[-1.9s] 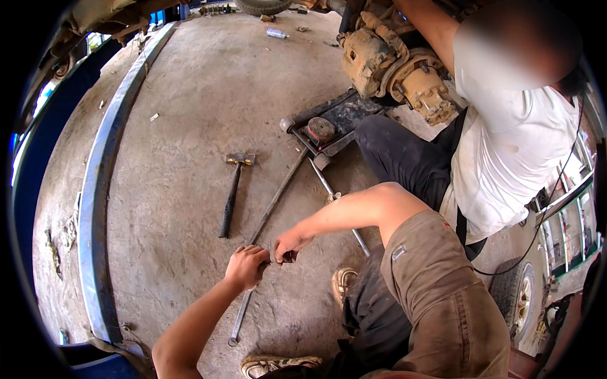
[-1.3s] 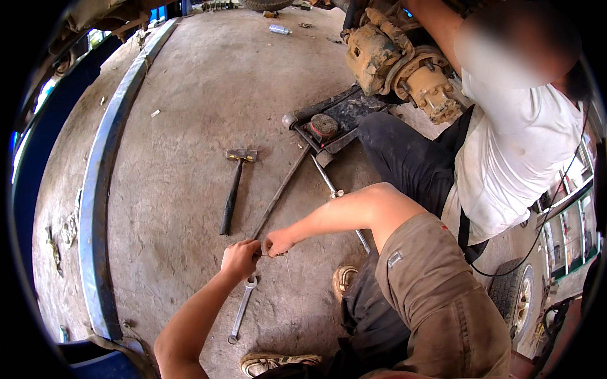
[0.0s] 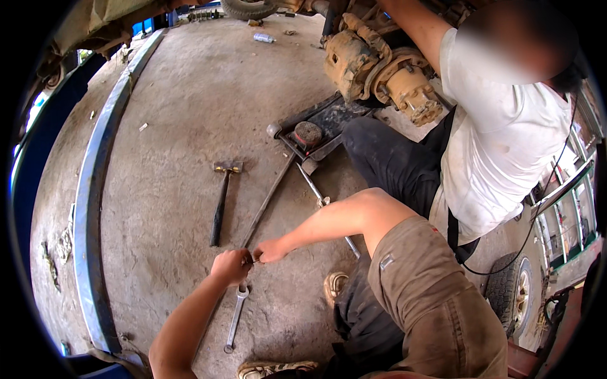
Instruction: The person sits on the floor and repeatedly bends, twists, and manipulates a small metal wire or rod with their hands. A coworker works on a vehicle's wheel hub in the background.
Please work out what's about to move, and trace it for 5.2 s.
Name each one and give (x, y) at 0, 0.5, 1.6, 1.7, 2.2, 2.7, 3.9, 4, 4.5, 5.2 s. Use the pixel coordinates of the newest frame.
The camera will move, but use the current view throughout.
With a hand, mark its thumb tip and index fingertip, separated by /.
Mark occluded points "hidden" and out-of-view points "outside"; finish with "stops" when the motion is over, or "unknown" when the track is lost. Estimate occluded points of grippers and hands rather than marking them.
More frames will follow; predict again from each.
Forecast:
thin metal wire: (254, 262) (254, 267) (253, 268) (251, 269) (254, 269) (258, 267) (244, 286) (242, 285) (246, 291) (242, 290)
left hand: (250, 266)/(249, 262) (252, 273)/(249, 268) (251, 275)/(246, 269) (251, 276)/(246, 270) (254, 277)/(247, 274) (256, 275)/(251, 271) (234, 296)/(232, 288) (231, 293)/(231, 287) (229, 289)/(229, 284) (223, 287)/(224, 282)
right hand: (262, 263)/(261, 264) (263, 271)/(263, 269) (261, 272)/(262, 275) (260, 270)/(261, 273) (261, 269)/(262, 271) (266, 267)/(267, 269) (286, 232)/(284, 236) (289, 230)/(287, 234) (300, 226)/(303, 228) (294, 235)/(298, 233)

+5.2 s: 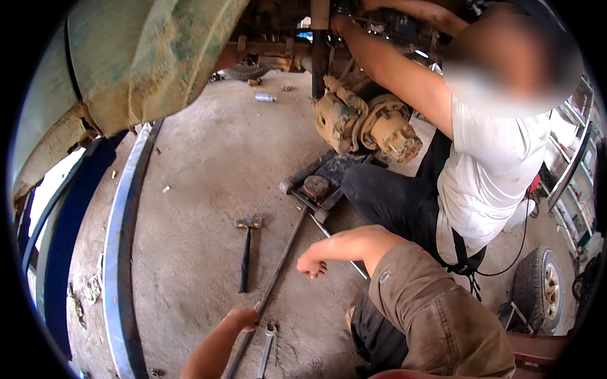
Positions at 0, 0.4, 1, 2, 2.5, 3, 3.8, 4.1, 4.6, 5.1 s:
thin metal wire: (271, 330) (271, 328) (271, 328) (268, 320) (285, 326) (277, 321) (283, 323) (275, 316) (270, 301) (267, 316)
left hand: (253, 327)/(254, 323) (252, 327)/(255, 324) (252, 327)/(255, 324) (254, 322)/(253, 318) (259, 325)/(259, 322) (260, 321)/(260, 320) (264, 323)/(261, 319) (265, 315)/(263, 313) (262, 307)/(257, 304) (264, 313)/(260, 309)
right hand: (315, 277)/(318, 274) (313, 276)/(317, 274) (313, 271)/(318, 270) (309, 273)/(308, 268) (311, 266)/(306, 270) (311, 269)/(306, 273) (294, 293)/(300, 288) (295, 296)/(305, 297) (304, 305)/(306, 302) (303, 303)/(303, 299)

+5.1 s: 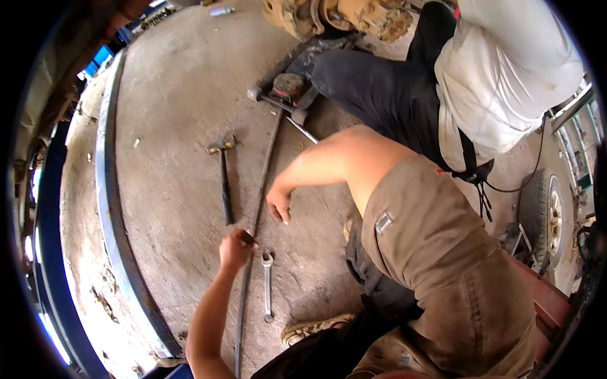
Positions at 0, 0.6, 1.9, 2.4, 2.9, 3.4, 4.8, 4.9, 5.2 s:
thin metal wire: (260, 247) (272, 252) (269, 251) (272, 250) (271, 249) (275, 251) (273, 239) (273, 237) (276, 248)
left hand: (256, 245)/(250, 241) (265, 250)/(264, 248) (265, 248)/(259, 243) (266, 247)/(264, 246) (267, 245)/(265, 244) (269, 249)/(264, 247) stops
right hand: (294, 226)/(294, 219) (304, 224)/(304, 214) (290, 232)/(294, 220) (287, 236)/(294, 223) (285, 236)/(292, 221) (283, 233)/(291, 226) (290, 237)/(289, 224) (294, 236)/(291, 224) (297, 234)/(291, 222)

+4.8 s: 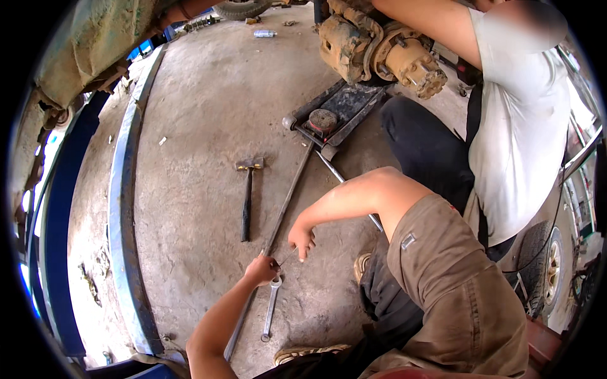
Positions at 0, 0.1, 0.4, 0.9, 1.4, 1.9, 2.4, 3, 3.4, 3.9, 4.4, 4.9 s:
thin metal wire: (283, 263) (283, 262) (285, 272) (283, 275) (283, 279) (291, 281) (289, 276) (292, 271) (283, 285) (291, 278) (302, 261) (300, 268)
left hand: (278, 271)/(275, 268) (280, 271)/(276, 269) (283, 273)/(277, 270) (281, 271)/(276, 269) (280, 274)/(281, 275) (287, 282)/(284, 280) (285, 276)/(284, 275) (282, 281)/(285, 283) (282, 282)/(281, 281) (288, 279)/(281, 275) (280, 277)/(283, 276) (287, 278)/(281, 273)
right hand: (302, 264)/(301, 253) (305, 264)/(303, 253) (309, 263)/(303, 251) (322, 254)/(312, 241) (312, 257)/(301, 244) (311, 257)/(300, 244) (318, 250)/(306, 236) (298, 247)/(283, 234) (294, 252)/(284, 240) (314, 260)/(311, 245) (301, 246)/(295, 230) (304, 245)/(300, 233)

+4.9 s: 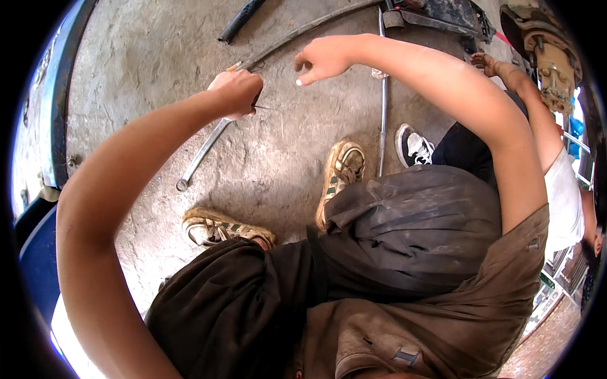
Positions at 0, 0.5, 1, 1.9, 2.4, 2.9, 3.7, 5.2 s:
thin metal wire: (275, 109) (295, 79) (307, 36) outside (303, 48) (347, 33) (362, 32) (361, 23)
left hand: (251, 114)/(247, 104) (262, 100)/(254, 96) (270, 58)/(280, 73) outside outside (325, 35)/(332, 41) (348, 58)/(344, 49) (352, 28)/(361, 64)
right hand: (303, 84)/(303, 67) (306, 93)/(313, 93) (336, 53)/(330, 65) (360, 62)/(343, 69) (373, 90)/(342, 65) (354, 35)/(340, 21) (377, 28)/(374, 37) (375, 19)/(356, 18)

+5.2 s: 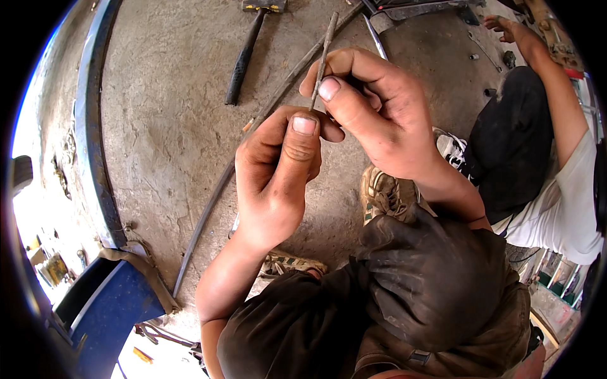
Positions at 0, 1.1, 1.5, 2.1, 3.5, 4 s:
thin metal wire: (314, 99) (317, 102) (317, 108) (312, 97) (322, 104) (327, 112)
left hand: (303, 117)/(331, 139) (321, 123)/(317, 120) (315, 125)/(316, 122) (310, 116)/(323, 121) (307, 118)/(336, 143) (303, 118)/(340, 139)
right hand: (326, 88)/(310, 92) (328, 89)/(319, 91) (330, 88)/(328, 99) (338, 78)/(325, 79) (340, 75)/(329, 77) (346, 81)/(333, 85)

